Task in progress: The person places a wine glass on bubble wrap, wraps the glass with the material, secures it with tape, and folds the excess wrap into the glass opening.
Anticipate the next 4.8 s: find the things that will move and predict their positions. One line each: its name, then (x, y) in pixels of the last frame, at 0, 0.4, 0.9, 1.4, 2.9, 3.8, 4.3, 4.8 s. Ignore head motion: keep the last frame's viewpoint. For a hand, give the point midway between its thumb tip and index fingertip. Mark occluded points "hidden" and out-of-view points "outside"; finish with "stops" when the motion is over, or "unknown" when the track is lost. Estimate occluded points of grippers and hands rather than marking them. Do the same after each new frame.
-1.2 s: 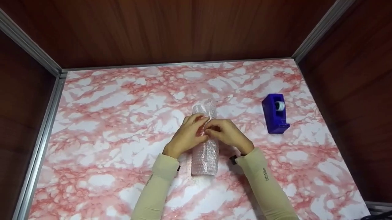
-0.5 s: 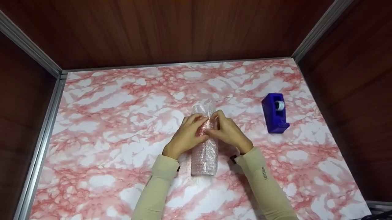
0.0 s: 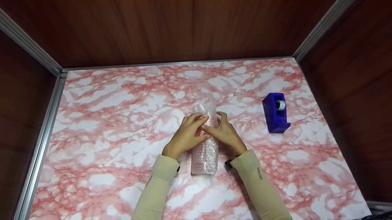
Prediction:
bubble-wrapped red wine glass: (205, 138) (205, 137) (206, 136) (212, 124) (214, 127) (212, 128) stops
left hand: (212, 125) (207, 122) (203, 120) (207, 121) (208, 127) (211, 130) (214, 132) (212, 133)
right hand: (212, 117) (210, 120) (212, 119) (218, 120) (227, 126) (219, 131) (220, 132) (217, 133)

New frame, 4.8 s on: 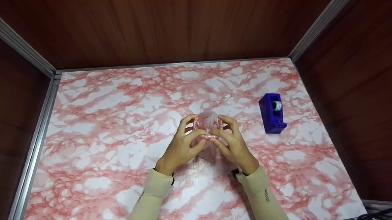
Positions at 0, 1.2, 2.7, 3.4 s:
right hand: (214, 134) (215, 126) (215, 134) (214, 138)

